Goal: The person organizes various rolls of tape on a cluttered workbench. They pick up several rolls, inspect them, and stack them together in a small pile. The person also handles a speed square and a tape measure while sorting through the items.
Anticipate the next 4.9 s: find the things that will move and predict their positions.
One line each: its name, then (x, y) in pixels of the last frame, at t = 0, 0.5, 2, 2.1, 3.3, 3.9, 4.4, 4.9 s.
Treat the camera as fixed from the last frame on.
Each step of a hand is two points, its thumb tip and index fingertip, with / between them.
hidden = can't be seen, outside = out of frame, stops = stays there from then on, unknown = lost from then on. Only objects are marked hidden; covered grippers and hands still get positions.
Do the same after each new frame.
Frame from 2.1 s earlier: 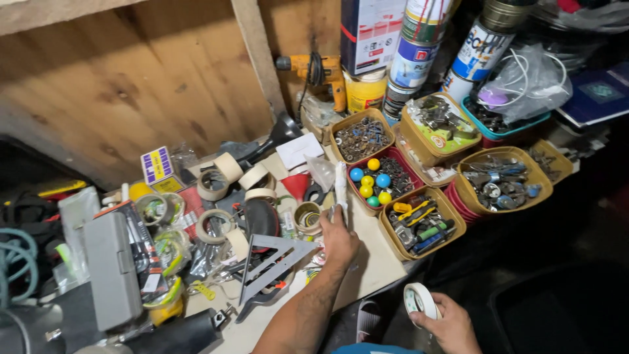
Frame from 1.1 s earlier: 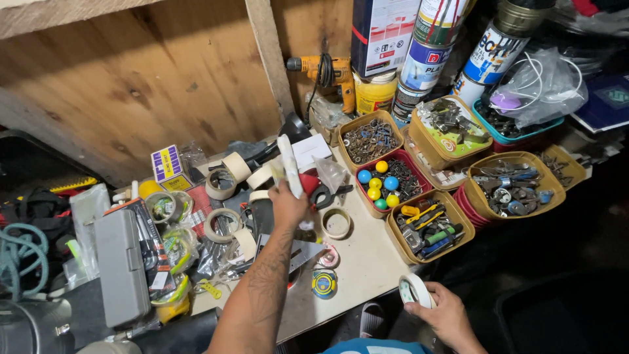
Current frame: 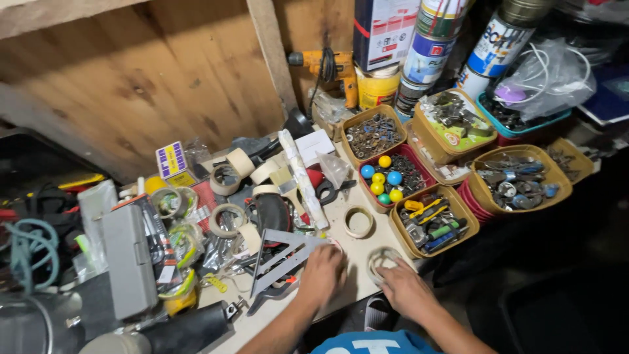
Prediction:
white masking tape roll: (385, 265) (384, 242) stops
cream masking tape roll: (249, 238) (249, 238) (285, 219) (296, 221) (154, 324) (244, 294) (354, 278) (365, 252)
thin, nearly used-up tape roll: hidden hidden (239, 209) (239, 209) (246, 208) (298, 194) (426, 240) (419, 292)
left hand: (345, 268)/(345, 258) (293, 302)/(291, 290) (279, 226)/(278, 219) (289, 229)/(288, 222) (159, 334)/(156, 340) (242, 305)/(239, 303) (348, 280)/(344, 270) (359, 250)/(352, 245)
right hand: (382, 286)/(378, 269) (380, 261)/(379, 244) (313, 242)/(318, 214) (315, 241)/(319, 214) (257, 219)/(250, 211) (295, 204)/(307, 200) (415, 250)/(434, 254) (407, 301)/(420, 282)

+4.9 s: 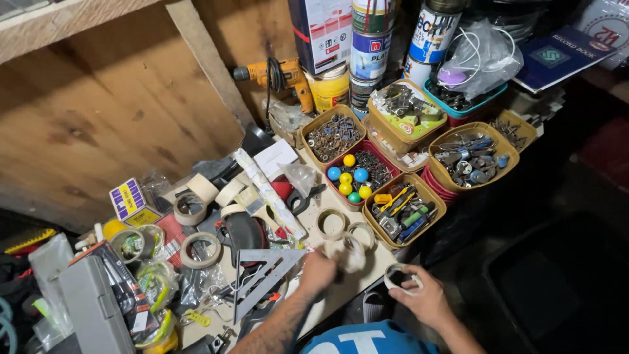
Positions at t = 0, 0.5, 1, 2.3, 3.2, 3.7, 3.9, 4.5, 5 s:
cream masking tape roll: (344, 252) (327, 220) (331, 208) stops
thin, nearly used-up tape roll: (402, 280) (397, 282) (390, 283) (335, 244) (356, 237) (354, 233) stops
thick-walled narrow masking tape roll: (200, 250) (200, 250) (200, 250) (200, 250) (200, 250) (200, 250) (200, 250) (200, 250) (178, 244)
left hand: (337, 251)/(331, 247) (320, 227)/(315, 234) (322, 220)/(316, 219) (333, 270)/(335, 267) (346, 252)/(337, 243) (346, 243)/(340, 243) (346, 244)/(339, 244) (235, 254)/(232, 246) (199, 255)/(194, 255)
right hand: (392, 291)/(402, 270) (388, 294)/(397, 273) (381, 297)/(388, 277) (362, 260)/(360, 251) (364, 268)/(374, 245) (361, 264)/(368, 238) (363, 264)/(371, 242) (387, 278)/(388, 273) (366, 279)/(366, 275)

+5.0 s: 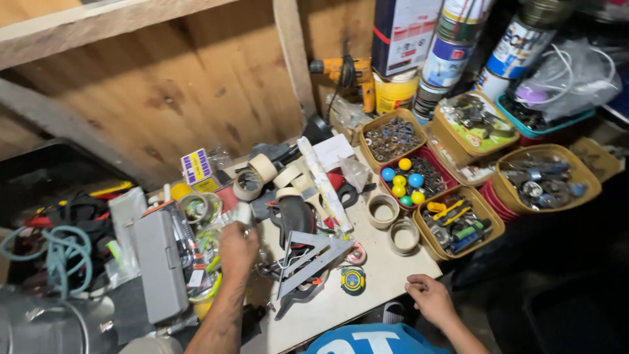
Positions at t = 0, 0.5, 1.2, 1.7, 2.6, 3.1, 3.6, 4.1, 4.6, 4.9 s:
thick-walled narrow masking tape roll: (237, 216) (342, 246) (414, 289) (431, 301) (417, 283) (417, 282) (422, 291) (431, 296) stops
wide cream masking tape roll: (262, 168) (262, 168) (262, 168) (263, 164) (259, 171) (273, 169) (382, 205) (386, 204) stops
left hand: (254, 230)/(248, 230) (334, 253)/(328, 242) (289, 194)/(285, 186) (261, 165)/(260, 163) (270, 182)/(263, 183) (276, 192)/(274, 187) (375, 228)/(378, 223) (394, 222)/(385, 187) (385, 224)/(388, 176) (394, 222)/(391, 178)
right hand: (408, 286)/(407, 281) (400, 284)/(399, 279) (426, 291)/(423, 291) (444, 306)/(440, 309) (428, 285)/(427, 290) (428, 287)/(425, 289) (433, 295)/(431, 300) (441, 302)/(439, 307) (445, 303)/(441, 307) (445, 301)/(443, 303)

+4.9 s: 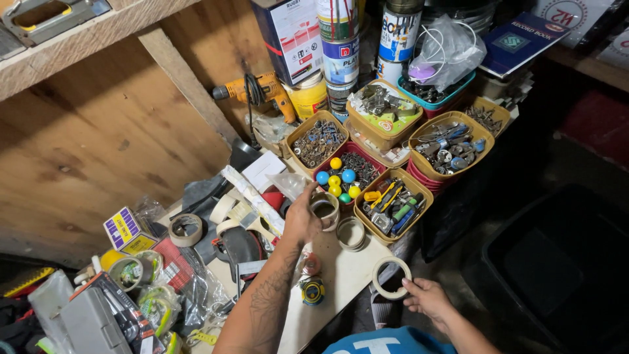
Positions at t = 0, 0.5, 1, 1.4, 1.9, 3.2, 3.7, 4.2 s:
thick-walled narrow masking tape roll: (391, 277) (394, 278) (394, 279) (383, 272) (371, 262) (352, 247) stops
thin cream masking tape roll: (223, 208) (223, 208) (223, 208) (223, 208) (223, 208) (223, 208) (223, 208) (188, 221)
left hand: (330, 224)/(316, 183) (330, 224)/(316, 181) (332, 215)/(308, 188) (355, 247)/(357, 224) (364, 265)/(362, 241) (320, 273)/(319, 271) (215, 233)/(205, 216) (208, 225)/(198, 223)
right hand: (402, 281)/(403, 283) (405, 282)/(405, 285) (405, 282)/(404, 286) (393, 277)/(392, 278) (379, 272)/(377, 272) (367, 262)/(373, 253) (367, 263)/(373, 254) (406, 280)/(406, 275)

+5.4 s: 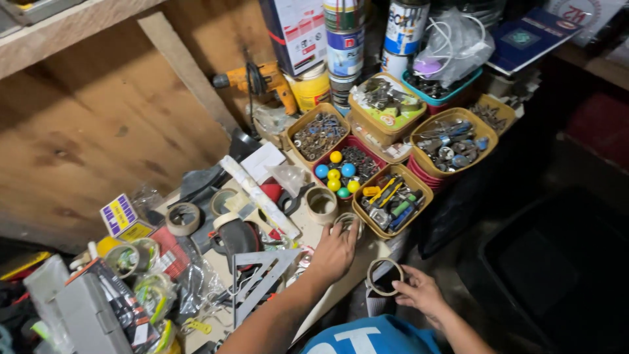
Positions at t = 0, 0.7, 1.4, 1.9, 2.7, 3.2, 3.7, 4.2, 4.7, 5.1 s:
white masking tape roll: (348, 229) (308, 262) (304, 267) (348, 231) (334, 226) stops
thin, nearly used-up tape roll: (348, 225) (306, 258) (302, 262) (348, 226) (334, 223) stops
thin cream masking tape roll: (385, 276) (353, 239) (347, 235) (343, 234) (334, 232) stops
narrow cream masking tape roll: (226, 220) (226, 220) (226, 220) (226, 220) (226, 220) (226, 220) (220, 209) (204, 213) (160, 240) (252, 269)
wide yellowish tape roll: (227, 203) (227, 203) (227, 203) (227, 203) (227, 203) (227, 203) (227, 203) (204, 201) (175, 224) (295, 268)
left hand: (350, 244)/(355, 218) (307, 279)/(310, 251) (302, 284)/(308, 256) (349, 247)/(355, 223) (308, 234)/(307, 236) (210, 228)/(213, 207) (219, 219)/(222, 209) (204, 217)/(203, 214) (175, 235)/(174, 231) (257, 254)/(264, 254)
right hand: (393, 282)/(398, 266) (362, 249)/(375, 245) (355, 240)/(362, 240) (374, 252)/(374, 250) (381, 263)/(380, 262) (393, 264)/(393, 262) (416, 296)/(419, 291) (397, 283)/(398, 281) (318, 270)/(319, 268) (291, 259)/(288, 250)

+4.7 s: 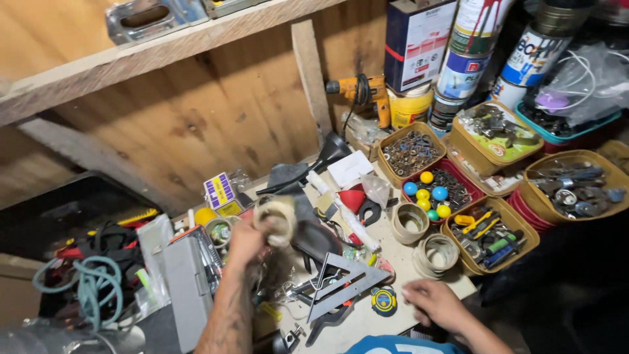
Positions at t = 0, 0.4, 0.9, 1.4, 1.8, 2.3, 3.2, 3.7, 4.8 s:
wide tan tape roll: (267, 208) (267, 208) (264, 208) (265, 202) (304, 257) (431, 284) (454, 277) stops
narrow cream masking tape roll: (272, 224) (352, 273) (278, 229) (265, 232) (289, 294) (406, 321) (419, 305) (419, 256) (452, 273)
wide yellowish tape roll: (277, 212) (387, 284) (465, 327) (454, 293) (447, 283) (451, 279) (451, 286) stops
left hand: (276, 222)/(274, 219) (350, 259)/(355, 261) (273, 222)/(270, 219) (262, 224)/(266, 218) (292, 280)/(297, 267) (408, 307)/(420, 295) (421, 288)/(413, 283) (413, 246)/(403, 253) (409, 253)/(401, 255)
right hand: (405, 291)/(402, 289) (388, 273)/(380, 263) (469, 330)/(467, 310) (455, 315)/(448, 304) (447, 309)/(439, 296) (459, 304)/(460, 278) (462, 308)/(466, 279) (459, 303)/(459, 283) (473, 316)/(482, 289)

